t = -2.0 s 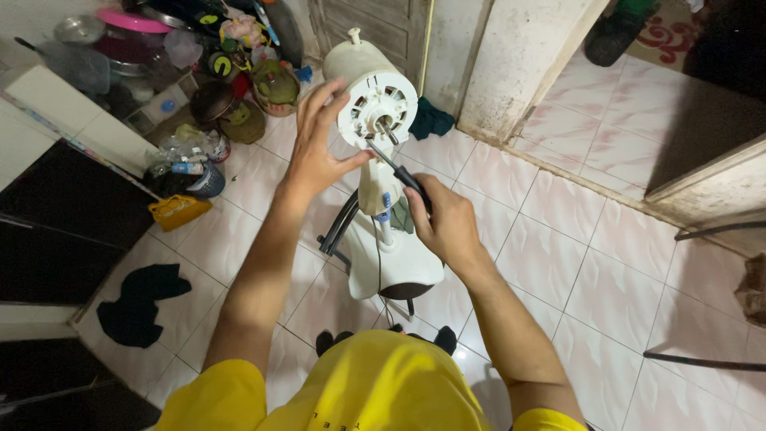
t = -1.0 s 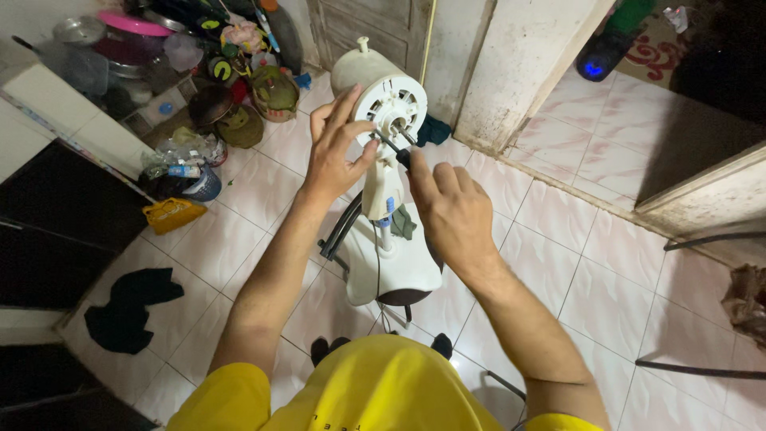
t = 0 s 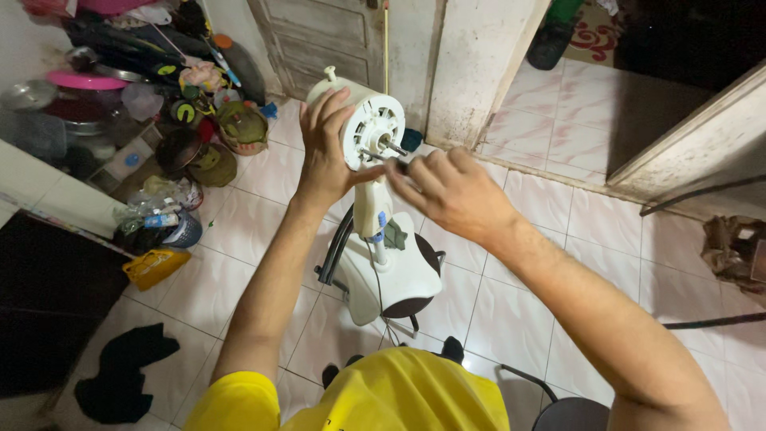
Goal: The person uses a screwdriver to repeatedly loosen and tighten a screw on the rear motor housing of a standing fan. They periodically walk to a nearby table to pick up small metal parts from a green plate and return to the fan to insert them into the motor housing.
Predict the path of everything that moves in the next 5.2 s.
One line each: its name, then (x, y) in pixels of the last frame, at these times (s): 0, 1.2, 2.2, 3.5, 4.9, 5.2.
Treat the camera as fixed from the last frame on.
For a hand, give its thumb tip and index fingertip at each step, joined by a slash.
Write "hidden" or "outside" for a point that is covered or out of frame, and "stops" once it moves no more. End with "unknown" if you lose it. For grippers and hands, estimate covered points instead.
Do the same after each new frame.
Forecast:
black-handled screwdriver: (395, 164) (381, 178) stops
right hand: (425, 183)/(398, 156) (402, 207)/(397, 192) (399, 201)/(408, 177) (398, 190)/(408, 174) (392, 189)/(409, 171) (391, 184)/(406, 185)

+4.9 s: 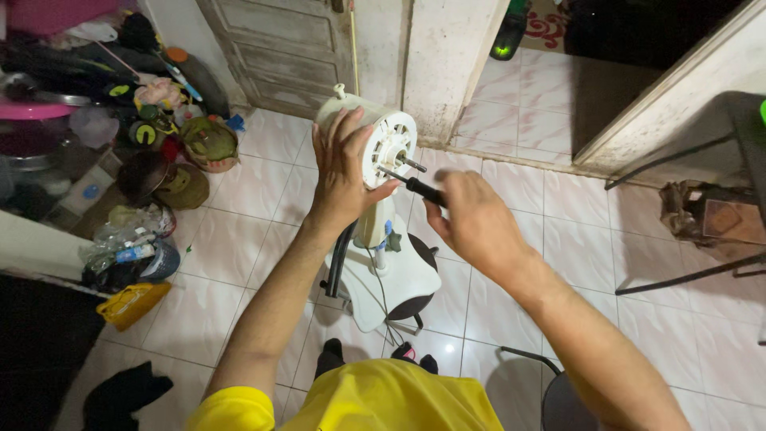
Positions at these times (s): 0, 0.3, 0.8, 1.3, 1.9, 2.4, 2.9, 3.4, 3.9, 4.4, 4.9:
left hand: (401, 184)/(367, 128) (400, 184)/(367, 128) (399, 186)/(368, 128) (397, 185)/(368, 129) (383, 195)/(319, 111) (392, 192)/(338, 115) stops
right hand: (426, 199)/(440, 179) (419, 194)/(430, 192) (414, 192)/(429, 189) (430, 214)/(431, 190) (435, 221)/(426, 189) (421, 199)/(422, 208) (417, 207)/(431, 209) (431, 207)/(423, 177) (421, 202)/(423, 186) (436, 195)/(441, 189) (415, 207)/(429, 197)

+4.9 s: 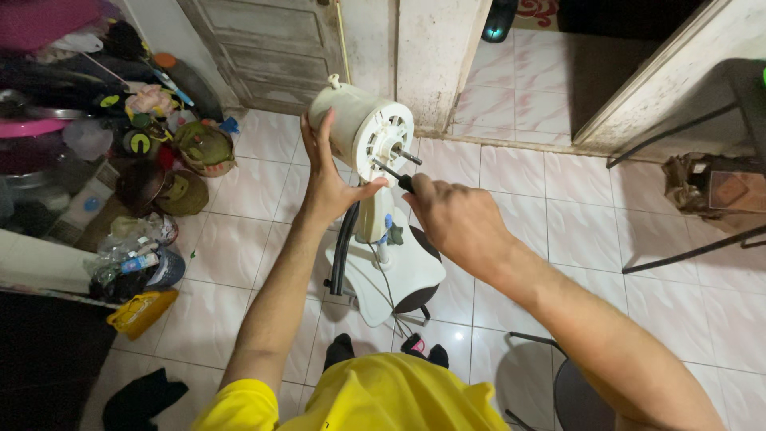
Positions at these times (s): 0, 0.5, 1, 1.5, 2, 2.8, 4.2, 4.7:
black-handled screwdriver: (403, 181) (409, 180) (466, 157) (426, 118) (423, 125) (665, 177) outside outside
left hand: (388, 186)/(326, 110) (390, 188)/(325, 110) (374, 164)/(337, 112) (346, 159)/(328, 113) (362, 160)/(331, 126) (525, 188)/(532, 182) outside (745, 87)/(747, 82)
right hand: (410, 197)/(423, 186) (410, 188)/(419, 201) (467, 169)/(459, 184) (429, 130)/(405, 108) (421, 138)/(402, 113) (665, 181)/(646, 166) outside outside

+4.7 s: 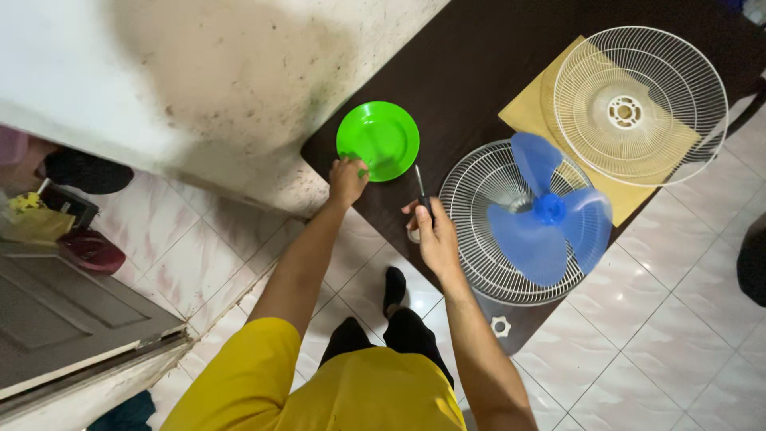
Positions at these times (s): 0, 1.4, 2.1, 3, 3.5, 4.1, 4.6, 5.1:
black-handled screwdriver: (425, 201) outside outside outside outside outside outside outside
left hand: (367, 175)/(364, 169) outside outside outside outside outside outside outside
right hand: (419, 207)/(410, 210) outside outside outside outside outside outside outside

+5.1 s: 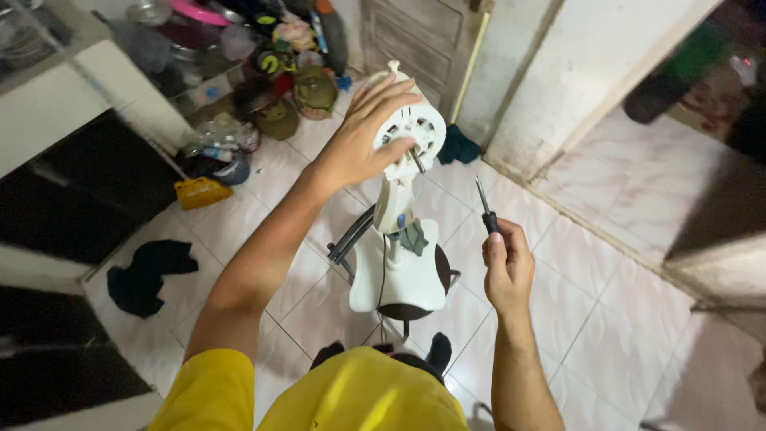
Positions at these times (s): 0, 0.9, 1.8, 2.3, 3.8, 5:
black-handled screwdriver: (490, 220) (428, 170) (408, 158) (411, 161) (413, 157) (414, 176)
left hand: (406, 138)/(414, 99) (393, 138)/(405, 105) (393, 136)/(406, 102) (390, 138)/(403, 103) (380, 153)/(384, 103) (381, 158)/(384, 94)
right hand: (496, 235)/(490, 225) (433, 187)/(441, 170) (425, 198)/(413, 162) (429, 193)/(419, 159) (422, 166)/(434, 171) (425, 188)/(431, 191)

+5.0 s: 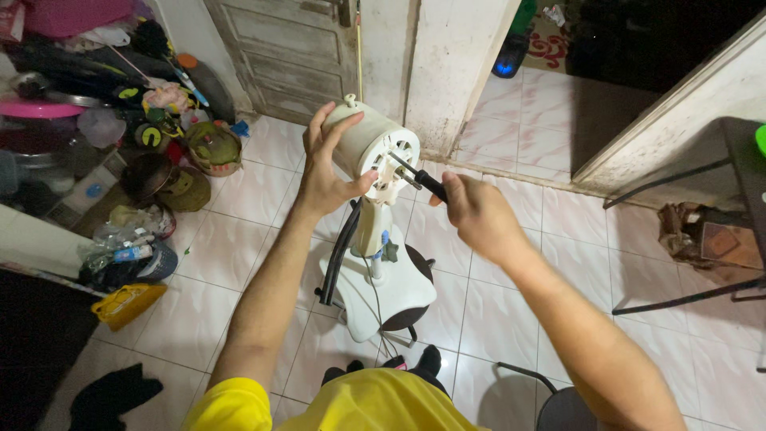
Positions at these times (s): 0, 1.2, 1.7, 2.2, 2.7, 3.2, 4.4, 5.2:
right hand: (439, 184)/(442, 185) (438, 181)/(447, 168) (427, 182)/(437, 182) (431, 185)/(443, 169) (436, 174)/(433, 174) (422, 185)/(434, 178) (420, 188)/(422, 193) (432, 179)/(434, 163)

